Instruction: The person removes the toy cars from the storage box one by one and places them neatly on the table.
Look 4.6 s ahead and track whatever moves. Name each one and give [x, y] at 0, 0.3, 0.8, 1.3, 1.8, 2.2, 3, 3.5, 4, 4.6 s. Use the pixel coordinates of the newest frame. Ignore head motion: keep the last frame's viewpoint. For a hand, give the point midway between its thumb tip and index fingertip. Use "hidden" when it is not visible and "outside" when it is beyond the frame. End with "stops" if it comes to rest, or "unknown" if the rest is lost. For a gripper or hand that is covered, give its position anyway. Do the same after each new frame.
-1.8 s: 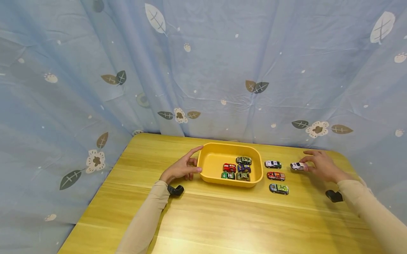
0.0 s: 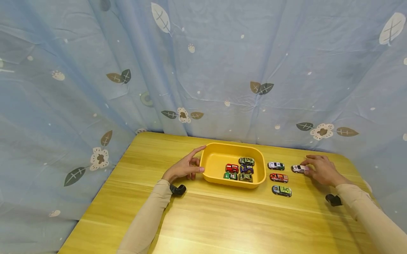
red toy car with white stripes: [232, 168] [232, 168] [232, 168] [232, 168] [232, 168] [232, 168] [232, 168] [235, 162] [247, 158] [277, 157]
right hand: [302, 169] [299, 167] [278, 156] [257, 156] [241, 164] [236, 168] [233, 169] [236, 163] [248, 159] [279, 159]

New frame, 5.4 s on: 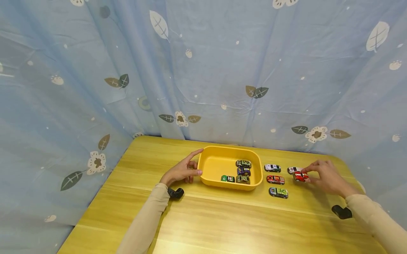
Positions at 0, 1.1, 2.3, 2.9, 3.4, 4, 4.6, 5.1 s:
right hand: [302, 178] [302, 184] [291, 172] [259, 166] [239, 174] [230, 180] [230, 181] [230, 177]

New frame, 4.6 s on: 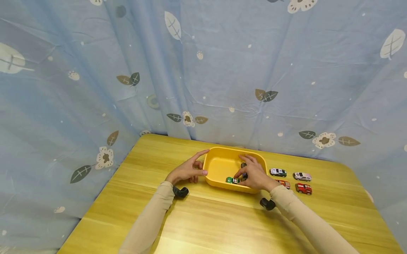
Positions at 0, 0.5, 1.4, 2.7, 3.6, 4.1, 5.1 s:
green and white toy car: [233, 181] [235, 178] [266, 168] [311, 193] [309, 201] stops
right hand: [235, 183] [236, 179] [267, 170] [312, 196] [311, 202] [310, 202] [282, 173]

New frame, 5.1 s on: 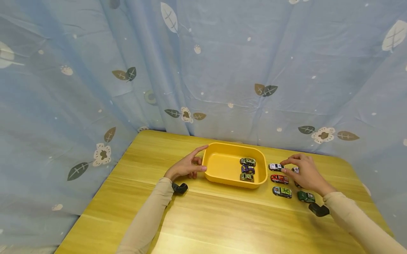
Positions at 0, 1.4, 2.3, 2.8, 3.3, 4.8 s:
black and lime toy car: [247, 162] [247, 162] [247, 161] [246, 161] [247, 161] [272, 151]
right hand: [280, 169] [253, 160] [249, 159] [249, 161] [249, 160] [274, 151]

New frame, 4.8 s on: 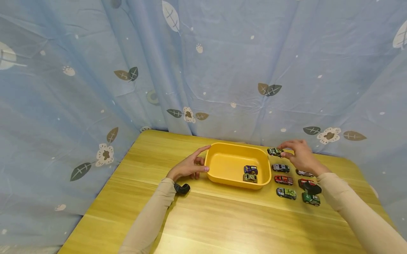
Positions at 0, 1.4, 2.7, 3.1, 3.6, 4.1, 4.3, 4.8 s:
black and lime toy car: [275, 152] [327, 170] [326, 175] stops
right hand: [277, 152] [329, 169] [331, 175] [331, 174] [318, 157] [280, 153] [272, 155] [259, 157]

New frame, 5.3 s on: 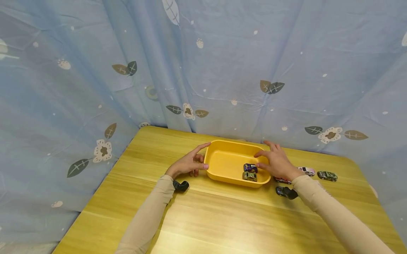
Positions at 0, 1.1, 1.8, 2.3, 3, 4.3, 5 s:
blue and purple toy car: [251, 168] [251, 167] [257, 160] [275, 155] [311, 165] [329, 185] [329, 185]
right hand: [254, 161] [252, 166] [258, 159] [276, 156] [313, 165] [332, 184] [332, 185]

